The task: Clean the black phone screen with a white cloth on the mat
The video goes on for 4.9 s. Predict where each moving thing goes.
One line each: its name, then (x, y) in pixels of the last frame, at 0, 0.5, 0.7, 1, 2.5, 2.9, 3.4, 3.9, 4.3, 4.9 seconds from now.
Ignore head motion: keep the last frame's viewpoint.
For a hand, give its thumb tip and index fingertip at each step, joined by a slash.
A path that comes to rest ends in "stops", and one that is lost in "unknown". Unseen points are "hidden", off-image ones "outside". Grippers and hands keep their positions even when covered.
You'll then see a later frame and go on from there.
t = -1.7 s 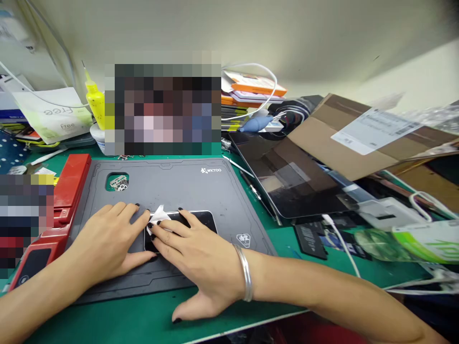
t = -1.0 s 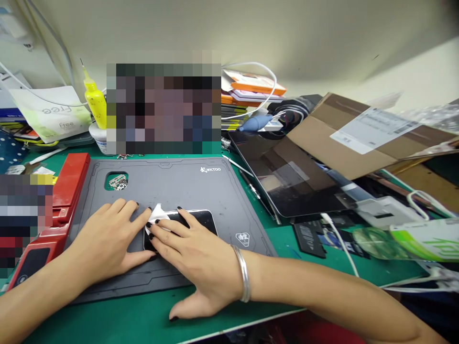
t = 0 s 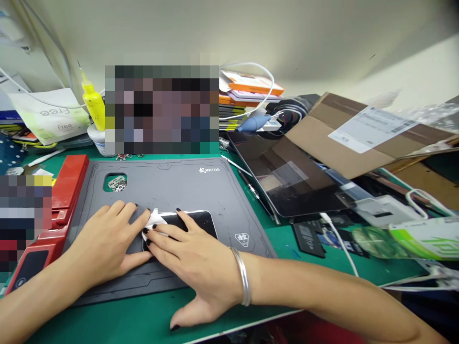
white cleaning cloth: (154, 221) (155, 220) (154, 216) (154, 215) (154, 221) (154, 221) (154, 225) (155, 224) (154, 223) (206, 207)
left hand: (145, 244)/(147, 215) (145, 245)/(148, 215) (146, 245)/(148, 215) (147, 244)/(148, 215) (145, 246)/(147, 215) (145, 245)/(147, 216) (146, 245)/(147, 215) (144, 243)/(149, 215) (146, 242)/(148, 215) (152, 247)/(162, 220)
right hand: (166, 328)/(146, 246) (167, 325)/(147, 245) (167, 321)/(147, 244) (166, 320)/(147, 245) (163, 337)/(145, 248) (164, 335)/(145, 249) (164, 328)/(144, 249) (165, 321)/(147, 247) (165, 317)/(147, 247) (180, 279)/(189, 213)

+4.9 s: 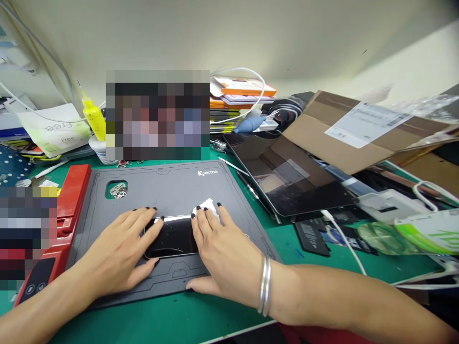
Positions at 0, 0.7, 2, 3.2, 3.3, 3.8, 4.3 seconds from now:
white cleaning cloth: (206, 210) (203, 208) (204, 207) (204, 206) (204, 206) (193, 221) (181, 224)
left hand: (154, 252)/(164, 225) (160, 250)/(174, 235) (161, 250)/(173, 234) (162, 250)/(171, 234) (162, 251)/(171, 235) (157, 255)/(172, 243) (162, 255)/(174, 236)
right hand: (184, 283)/(190, 217) (182, 282)/(187, 216) (183, 281)/(187, 215) (187, 278)/(188, 216) (193, 263)/(190, 217) (199, 251)/(194, 229) (191, 255)/(178, 227)

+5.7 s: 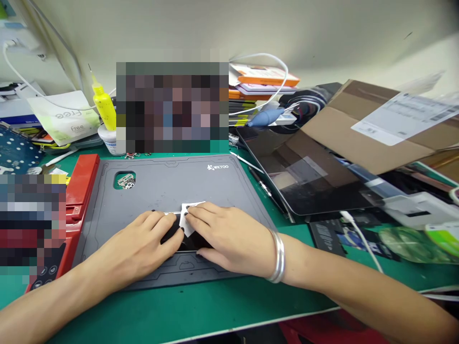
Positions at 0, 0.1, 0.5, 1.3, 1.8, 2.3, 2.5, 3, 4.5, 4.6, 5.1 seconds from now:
white cleaning cloth: (188, 218) (187, 218) (188, 218) (188, 218) (188, 218) (187, 218) (188, 217) (193, 212) (175, 222) (174, 218) (176, 215)
left hand: (168, 239)/(178, 232) (168, 239)/(178, 232) (167, 243)/(178, 230) (166, 248)/(183, 228) (166, 249)/(181, 226) (167, 246)/(183, 228) (167, 246)/(177, 228) (154, 250)/(152, 219) (159, 247)/(166, 217) stops
right hand: (196, 249)/(185, 220) (196, 250)/(186, 221) (195, 249)/(186, 220) (195, 249)/(185, 220) (196, 250)/(185, 219) (195, 250)/(185, 221) (196, 249)/(186, 220) (199, 245)/(188, 222) (180, 285)/(173, 238) (180, 285)/(173, 234) (182, 287)/(174, 225)

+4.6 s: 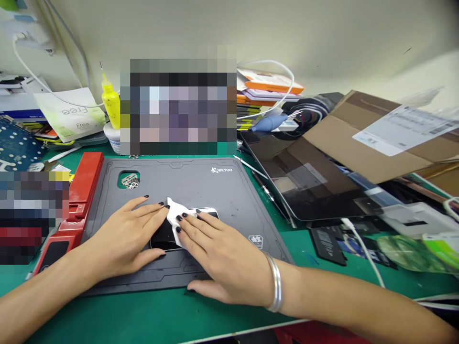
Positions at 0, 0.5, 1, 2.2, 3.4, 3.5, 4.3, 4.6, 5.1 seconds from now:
white cleaning cloth: (179, 219) (180, 216) (178, 214) (187, 217) (187, 203) (187, 203) (193, 212) (190, 231) (190, 216)
left hand: (163, 248)/(172, 216) (163, 248)/(171, 214) (162, 245)/(171, 215) (165, 244)/(168, 221) (162, 246)/(167, 220) (162, 246)/(166, 220) (162, 248)/(166, 222) (158, 248)/(163, 222) (157, 243)/(159, 214)
right hand: (184, 287)/(178, 235) (186, 289)/(178, 226) (186, 286)/(173, 223) (184, 292)/(183, 233) (184, 272)/(174, 227) (184, 272)/(175, 228) (186, 275)/(179, 235) (190, 265)/(181, 224) (193, 238)/(188, 231)

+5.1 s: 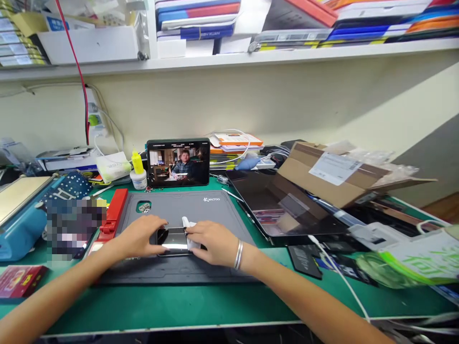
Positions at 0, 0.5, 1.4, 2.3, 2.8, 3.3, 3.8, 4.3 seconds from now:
white cleaning cloth: (189, 232) (197, 231) (199, 234) (199, 235) (195, 231) (190, 241) (183, 236) (173, 241)
yellow needle-tip squeeze bottle: (137, 163) (136, 164) (168, 189) (139, 163) stops
left hand: (165, 250)/(167, 228) (140, 166)/(132, 161) (161, 186)/(170, 185) (143, 173)/(140, 167) (140, 173)/(128, 162) (168, 246)/(165, 224) (163, 256)/(165, 232) (164, 258)/(164, 234)
right hand: (191, 249)/(189, 245) (199, 241)/(196, 240) (200, 235)/(196, 237) (201, 236)/(197, 236) (196, 245)/(191, 240) (189, 263)/(185, 251) (184, 271)/(178, 247) (173, 285)/(166, 254)

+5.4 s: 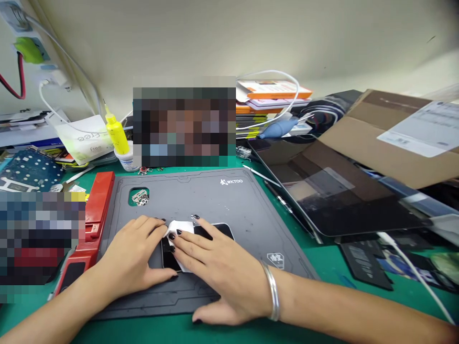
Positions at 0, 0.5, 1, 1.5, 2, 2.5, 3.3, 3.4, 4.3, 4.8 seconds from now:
left hand: (170, 270)/(169, 234) (169, 266)/(169, 237) (175, 282)/(171, 231) (173, 276)/(171, 232) (173, 274)/(172, 232) (174, 270)/(174, 233) (173, 263)/(174, 231) stops
right hand: (189, 330)/(171, 259) (186, 331)/(164, 264) (182, 330)/(165, 260) (181, 334)/(163, 268) (181, 322)/(166, 258) (177, 320)/(158, 256) (177, 312)/(162, 251) (176, 311)/(161, 250) (177, 309)/(163, 253) (176, 305)/(162, 250)

